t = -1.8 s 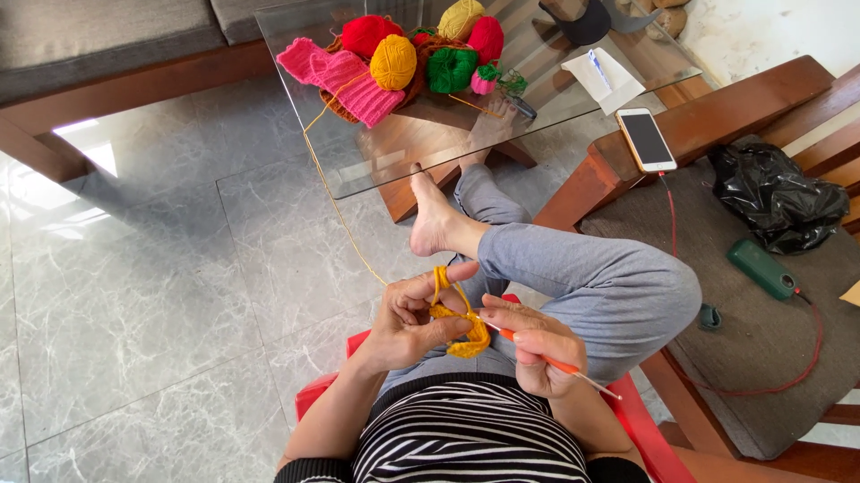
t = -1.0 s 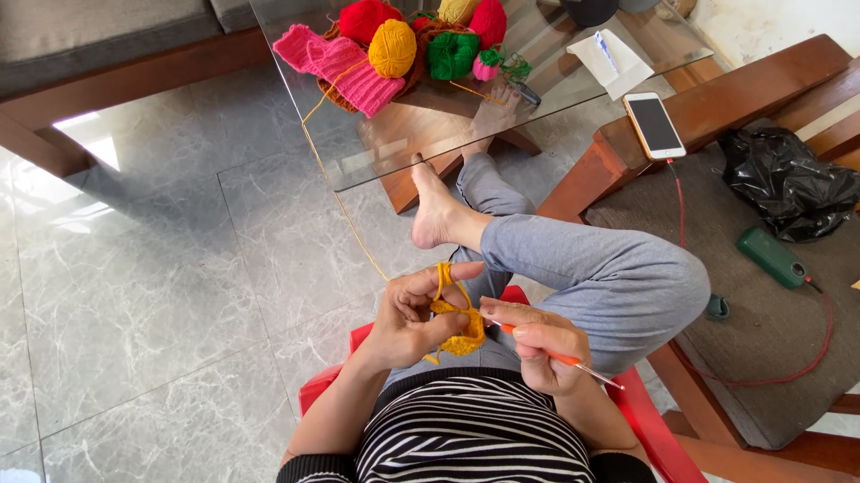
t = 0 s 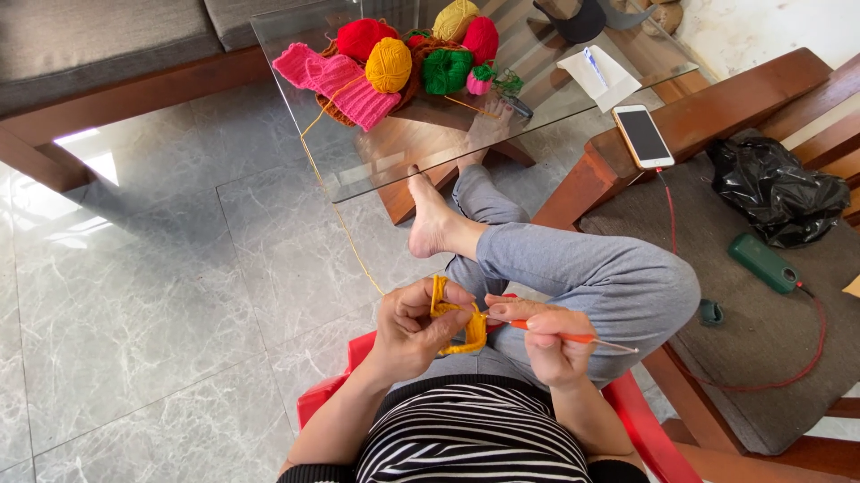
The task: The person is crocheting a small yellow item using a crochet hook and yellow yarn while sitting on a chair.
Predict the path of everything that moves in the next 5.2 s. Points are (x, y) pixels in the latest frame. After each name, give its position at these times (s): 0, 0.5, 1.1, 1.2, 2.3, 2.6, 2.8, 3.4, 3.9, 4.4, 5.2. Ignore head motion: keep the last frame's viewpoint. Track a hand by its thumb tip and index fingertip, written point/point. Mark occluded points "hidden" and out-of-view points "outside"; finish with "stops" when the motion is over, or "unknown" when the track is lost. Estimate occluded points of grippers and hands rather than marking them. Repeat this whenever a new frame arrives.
orange crochet hook: (556, 333) (541, 341) (537, 350) (545, 343) (528, 325) (493, 330) (505, 336) (502, 341) (532, 338) (550, 356) (522, 309)
yellow crochet piece: (465, 331) (470, 319) (463, 321) (463, 326) (470, 319) (455, 313) (459, 321) (454, 320) (471, 329) (452, 341) (476, 319)
left hand: (472, 313)/(469, 300) (477, 303)/(446, 247) (471, 308)/(452, 254) (470, 311)/(467, 273) (485, 313)/(441, 242) (473, 306)/(435, 247) (483, 324)/(439, 233) (482, 326)/(443, 235) (478, 324)/(462, 254) (469, 338)/(482, 275) (492, 310)/(469, 262)
right hand: (547, 341)/(529, 327) (527, 347)/(516, 331) (519, 353)/(514, 337) (527, 349)/(519, 334) (508, 329)/(498, 322) (476, 325)/(472, 329) (485, 338)/(484, 334) (479, 343)/(477, 338) (521, 346)/(514, 336) (544, 361)/(528, 354) (518, 310)/(503, 307)

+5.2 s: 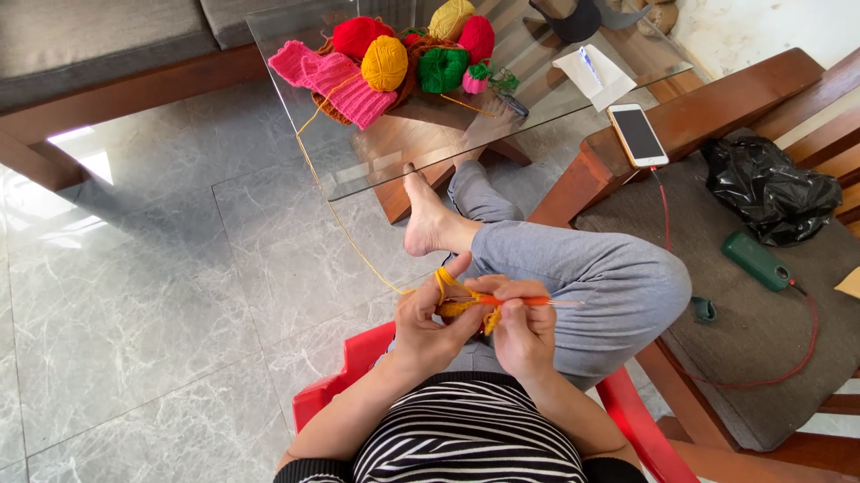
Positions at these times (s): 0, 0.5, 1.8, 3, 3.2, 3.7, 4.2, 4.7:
orange crochet hook: (516, 302) (509, 331) (525, 356) (546, 304) (524, 305) (561, 308) (549, 304) (523, 330)
yellow crochet piece: (470, 313) (477, 322) (466, 309) (471, 329) (473, 313) (516, 337) (488, 328) (472, 313)
left hand: (486, 304)/(463, 255) (500, 332)/(490, 266) (471, 302)/(477, 283) (475, 323)/(470, 292) (474, 303)/(472, 280) (464, 309)/(432, 312) (452, 298)/(423, 309) (484, 313)/(464, 250)
right hand: (511, 303)/(497, 300) (497, 339)/(494, 340) (495, 349)/(497, 335) (545, 309)/(532, 307) (519, 307)/(510, 303) (569, 310)/(556, 310) (544, 309)/(533, 309) (508, 331)/(504, 322)

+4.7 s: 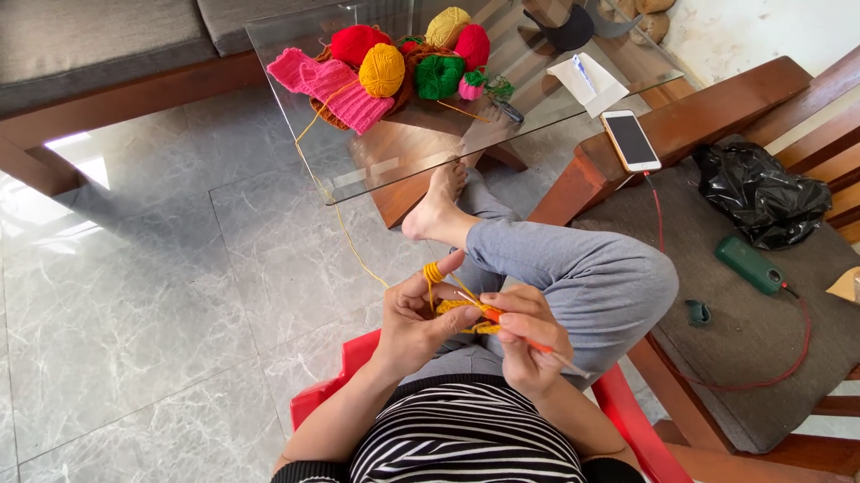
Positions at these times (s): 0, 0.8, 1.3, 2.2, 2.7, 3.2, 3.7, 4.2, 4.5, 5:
orange crochet hook: (519, 333) (528, 338) (527, 309) (528, 311) (535, 317) (530, 326) (526, 333) (491, 333) (499, 348) (535, 349)
yellow crochet piece: (469, 317) (462, 327) (458, 351) (492, 338) (493, 340) (485, 344) (467, 322) (449, 324) (452, 331) (460, 337)
left hand: (480, 317)/(461, 254) (465, 318)/(459, 274) (473, 347)/(473, 317) (441, 313)/(432, 327) (449, 310)/(413, 218) (405, 354)/(435, 233) (483, 324)/(431, 246) (474, 319)/(409, 240) (467, 335)/(427, 230) (463, 333)/(430, 229)
right hand: (504, 334)/(500, 325) (518, 339)/(513, 327) (533, 310)/(520, 310) (526, 315)/(520, 313) (529, 322)/(523, 320) (525, 329)/(516, 326) (507, 335)/(502, 328) (476, 336)/(480, 333) (492, 347)/(484, 351) (522, 355)/(506, 341)

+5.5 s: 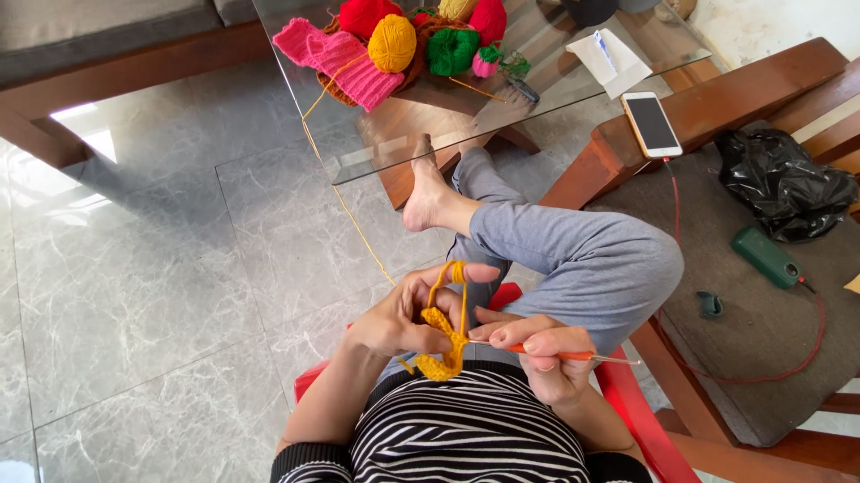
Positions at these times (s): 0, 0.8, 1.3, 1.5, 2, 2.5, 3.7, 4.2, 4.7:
orange crochet hook: (551, 352) (526, 315) (511, 333) (545, 318) (546, 311) (530, 346) (505, 341) (534, 346) (527, 314)
yellow crochet piece: (442, 349) (474, 315) (474, 318) (491, 332) (468, 329) (467, 317) (460, 314) (463, 326) (482, 317)
left hand: (449, 349)/(489, 272) (496, 313)/(463, 242) (499, 330)/(456, 228) (490, 337)/(463, 228) (473, 328)/(476, 252) (463, 304)/(463, 302) (480, 323)/(454, 232) (474, 322)/(466, 238) (489, 317)/(482, 258)
right hand: (547, 359)/(531, 352) (525, 319)/(515, 310) (501, 355)/(501, 345) (547, 326)/(535, 318) (544, 316)/(534, 310) (514, 343)/(509, 331) (484, 345)/(488, 338) (519, 350)/(519, 335) (523, 315)/(520, 309)

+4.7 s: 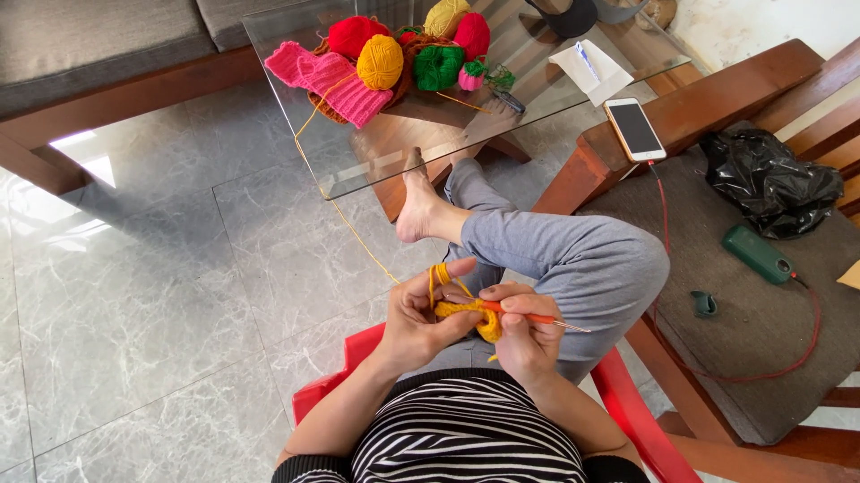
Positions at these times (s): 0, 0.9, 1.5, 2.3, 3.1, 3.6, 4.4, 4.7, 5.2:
orange crochet hook: (519, 314) (496, 328) (531, 332) (537, 305) (529, 311) (529, 309) (524, 331) (541, 343) (539, 325)
yellow crochet piece: (474, 318) (450, 317) (453, 333) (496, 345) (490, 350) (471, 326) (467, 323) (456, 324) (436, 342)
left hand: (481, 317)/(472, 260) (471, 319)/(460, 252) (456, 319)/(458, 327) (465, 316)/(462, 302) (394, 321)/(387, 333) (474, 330)/(448, 242) (471, 326)/(442, 234) (467, 329)/(457, 248) (444, 338)/(468, 291)
right hand: (515, 314)/(511, 309) (482, 337)/(478, 328) (516, 331)/(499, 326) (544, 309)/(531, 309) (536, 315)/(525, 315) (520, 314)/(513, 310) (515, 340)/(506, 329) (531, 350)/(524, 338) (538, 331)/(525, 326)

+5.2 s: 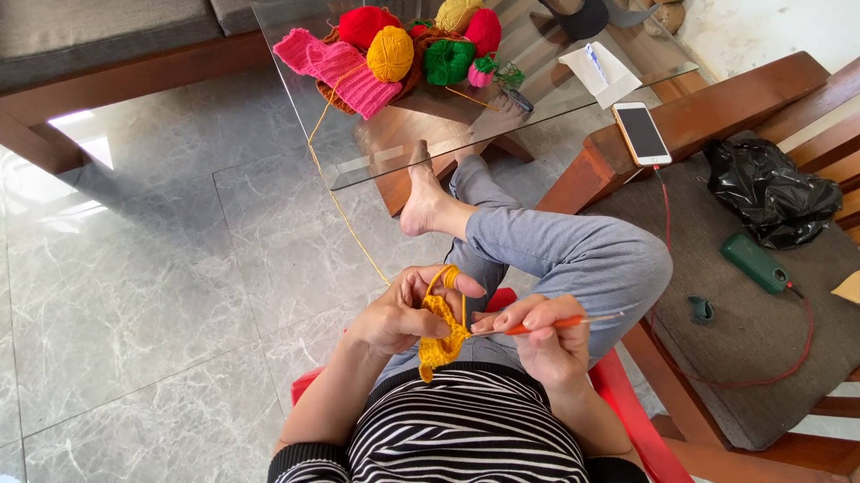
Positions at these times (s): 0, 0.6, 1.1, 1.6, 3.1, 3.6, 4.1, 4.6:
orange crochet hook: (546, 325) (533, 314) (503, 344) (535, 308) (529, 334) (491, 337) (496, 330) (539, 312)
yellow crochet piece: (441, 338) (476, 322) (464, 306) (487, 319) (464, 306) (455, 289) (456, 299) (460, 316)
left hand: (448, 335)/(474, 289) (489, 315)/(484, 269) (480, 295)/(465, 252) (490, 324)/(488, 270) (473, 297)/(481, 283) (472, 287)/(460, 254) (480, 309)/(471, 257) (469, 307)/(460, 289)
right hand: (544, 331)/(531, 325) (533, 316)/(520, 310) (479, 334)/(484, 328) (540, 312)/(525, 308) (511, 332)/(510, 321) (468, 328)/(475, 317) (478, 334)/(480, 322) (535, 311)/(530, 308)

